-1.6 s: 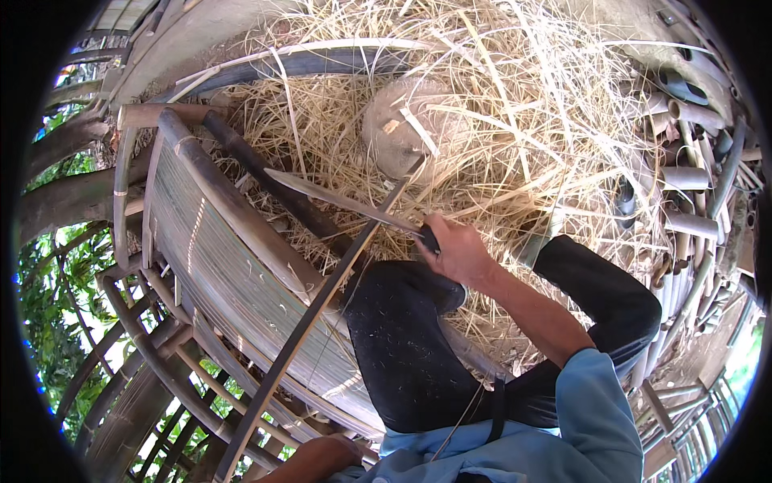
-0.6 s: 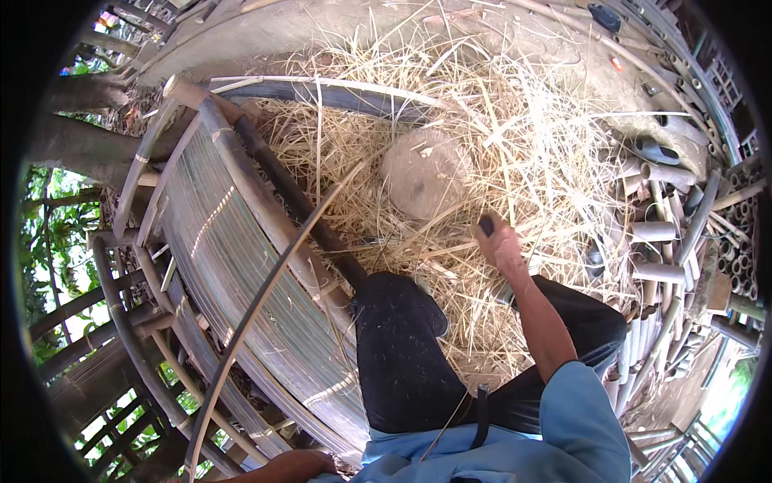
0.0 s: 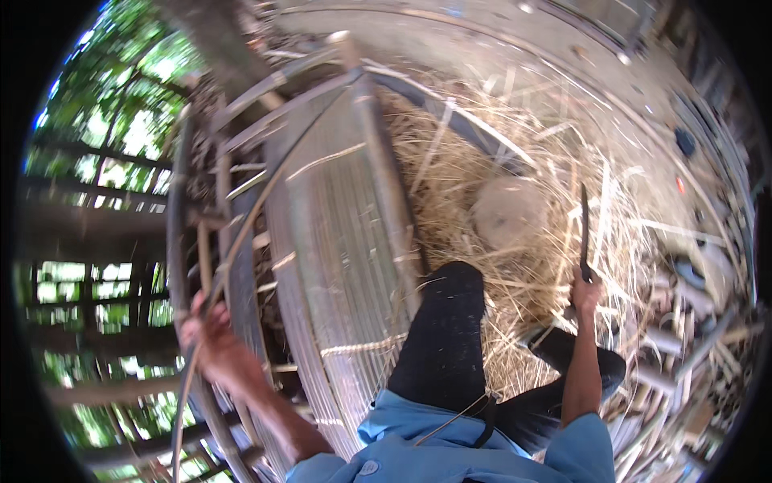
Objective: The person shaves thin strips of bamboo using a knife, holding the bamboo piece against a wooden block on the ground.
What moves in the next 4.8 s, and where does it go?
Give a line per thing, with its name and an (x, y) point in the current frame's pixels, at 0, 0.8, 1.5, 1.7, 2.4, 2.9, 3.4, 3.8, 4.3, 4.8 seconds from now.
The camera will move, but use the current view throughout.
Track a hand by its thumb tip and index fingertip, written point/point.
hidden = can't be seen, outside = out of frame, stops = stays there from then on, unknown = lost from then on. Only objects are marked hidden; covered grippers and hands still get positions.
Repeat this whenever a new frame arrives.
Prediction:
machete with black handle: (585, 235) (521, 233) (385, 271) (396, 263) (402, 266) (406, 261) (416, 264) (417, 266) (414, 266) (417, 258)
long thin bamboo strip: (229, 266) (307, 313) (307, 328) (312, 329) (271, 338) (282, 333) (285, 330) (284, 332) (298, 335) (288, 309)
left hand: (194, 324)/(201, 321) (324, 367)/(315, 368) (322, 368)/(320, 360) (325, 361)/(324, 355) (276, 363)/(276, 356) (295, 362)/(293, 356) (296, 363)/(297, 360) (295, 358)/(295, 355) (304, 344)/(303, 343) (292, 321)/(289, 321)
right hand: (575, 265)/(576, 274) (525, 278)/(531, 282) (414, 308)/(423, 292) (428, 303)/(436, 290) (435, 306)/(445, 290) (443, 307)/(454, 293) (447, 305)/(458, 291) (445, 303)/(455, 290) (443, 304)/(452, 287) (447, 301)/(460, 285)

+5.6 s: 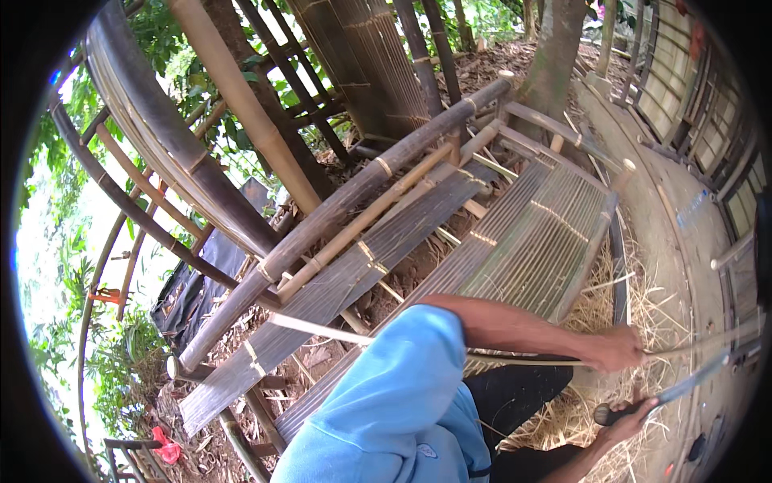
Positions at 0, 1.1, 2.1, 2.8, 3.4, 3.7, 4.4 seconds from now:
machete with black handle: (675, 390) (625, 381) (543, 481) (609, 401) (598, 394) (603, 394) (618, 383)
long thin bamboo strip: (531, 361) (588, 364) (597, 308) (581, 337) stops
left hand: (636, 360)/(626, 364) (599, 361)/(591, 362) (600, 313)/(606, 310) (577, 338)/(587, 340) stops
right hand: (657, 398)/(647, 391) (599, 384)/(595, 390) outside/(547, 477) (587, 418)/(589, 423) (582, 407)/(584, 413) (587, 407)/(589, 413) (596, 402)/(601, 410)

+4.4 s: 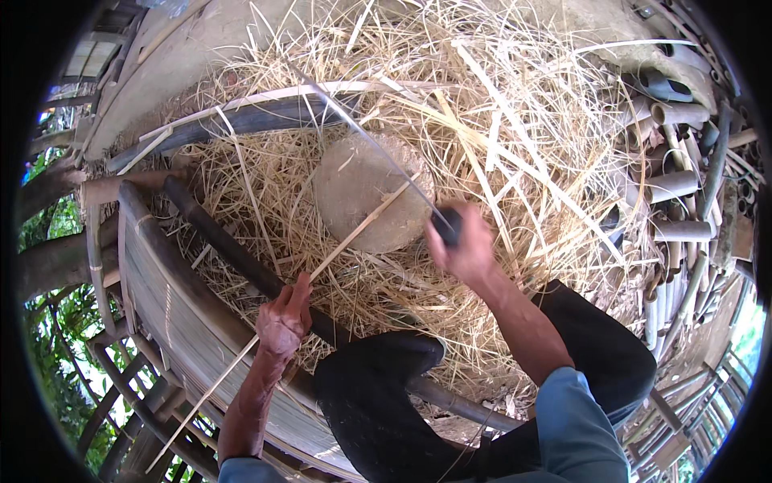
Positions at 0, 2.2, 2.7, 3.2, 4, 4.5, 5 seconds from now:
machete with black handle: (388, 159) (432, 180) (447, 138) (678, 105) (650, 70) hidden (254, 465)
long thin bamboo strip: (302, 287) (307, 287) (262, 356) (223, 418) (191, 436) (166, 382) (259, 431)
left hand: (305, 293)/(305, 273) (318, 286)/(309, 277) (339, 319)/(336, 311) (268, 431)/(225, 397) (175, 458)/(139, 441) (121, 416)/(101, 377) (272, 452)/(261, 445)
right hand: (426, 223)/(447, 202) (438, 217)/(455, 208) (435, 224)/(458, 194) (587, 164)/(584, 151) (546, 299)/(582, 222) (537, 439)/(569, 391) (382, 466)/(402, 443)

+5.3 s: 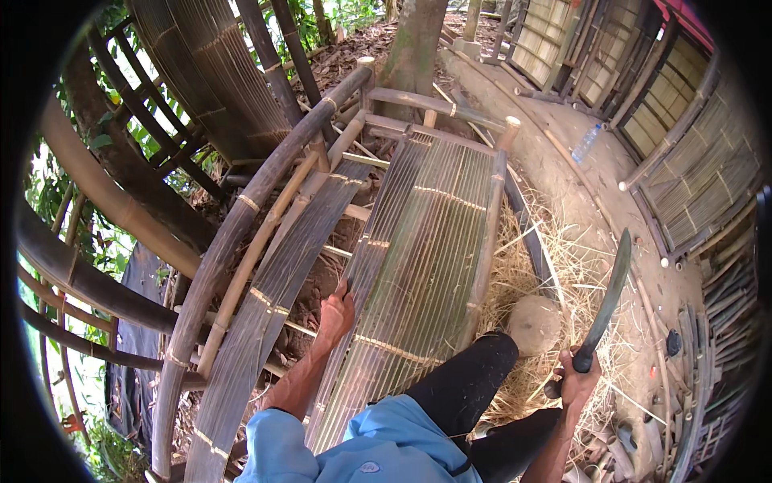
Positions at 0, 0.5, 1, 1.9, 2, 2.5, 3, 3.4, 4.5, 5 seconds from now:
machete with black handle: (606, 308) (571, 284) (520, 275) (358, 361) (358, 361) (358, 361) (358, 361) (358, 361) (385, 359) (380, 360)
long thin bamboo strip: (347, 275) (350, 293) (323, 291) (310, 389) (300, 388) (299, 386) (306, 386) (298, 322) (298, 322) (340, 266)
left hand: (352, 295)/(348, 281) (351, 306)/(344, 291) (329, 283)/(321, 271) (264, 451)/(273, 462) (264, 444)/(277, 459) (262, 440)/(274, 453) (268, 438)/(277, 449) (285, 383)/(279, 379) (100, 395)/(130, 387) (330, 289)/(328, 294)
right hand: (566, 351)/(574, 348) (536, 331)/(546, 329) (504, 325)/(515, 324) (345, 347)/(331, 325) (329, 349)/(311, 329) (314, 337)/(306, 325) (322, 345)/(315, 336) (336, 348)/(335, 336) (414, 359)/(416, 337) (411, 358)/(413, 338)

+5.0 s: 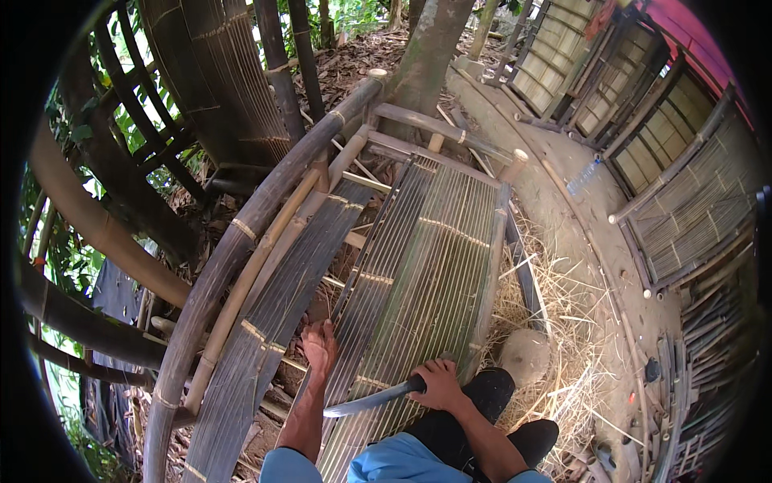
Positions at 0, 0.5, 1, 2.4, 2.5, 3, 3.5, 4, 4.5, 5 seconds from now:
machete with black handle: (380, 397) (380, 396) (381, 397) (528, 380) (528, 377) (563, 387) (559, 393) (554, 391) (558, 397) (588, 378)
long thin bamboo strip: (341, 299) (346, 300) (339, 315) (468, 272) (525, 270) hidden hidden (688, 246) (720, 324) (683, 362)
left hand: (329, 323)/(325, 326) (332, 324)/(330, 330) (332, 326)/(331, 328) (466, 213)/(440, 232) (520, 200)/(495, 219) (727, 375)/(728, 360) unknown
right hand: (412, 396)/(415, 376) (412, 395)/(417, 376) (412, 398)/(416, 377) (530, 400)/(523, 399) (528, 405)/(521, 404) (537, 420)/(534, 427) (535, 422)/(533, 429) (526, 423)/(524, 429) (528, 428)/(529, 433) (565, 411)/(576, 405)

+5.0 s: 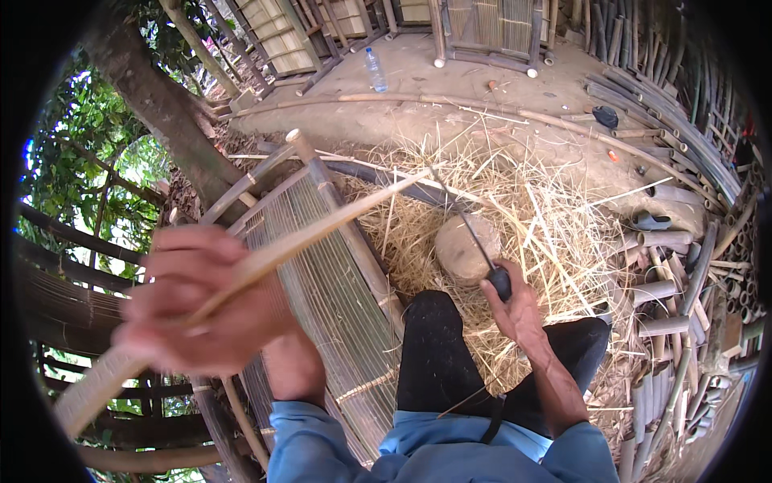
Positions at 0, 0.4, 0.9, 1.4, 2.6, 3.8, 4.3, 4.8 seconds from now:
machete with black handle: (473, 235) (373, 177) (390, 192) (388, 187) (397, 274) (475, 326) (427, 283) (439, 270)
long thin bamboo strip: (259, 266) (365, 228) (367, 222) (366, 220) (284, 290) (356, 326) (442, 326) (440, 320)
left hand: (124, 337)/(177, 306) (268, 335)/(304, 321) (257, 323)/(291, 328) (258, 314)/(286, 317) unknown
right hand: (484, 286)/(496, 266) (427, 238)/(441, 212) (419, 236)/(436, 221) (424, 230)/(434, 223) (432, 310)/(447, 296) (478, 338)/(492, 325) (471, 340)/(489, 318) (461, 330)/(479, 314)

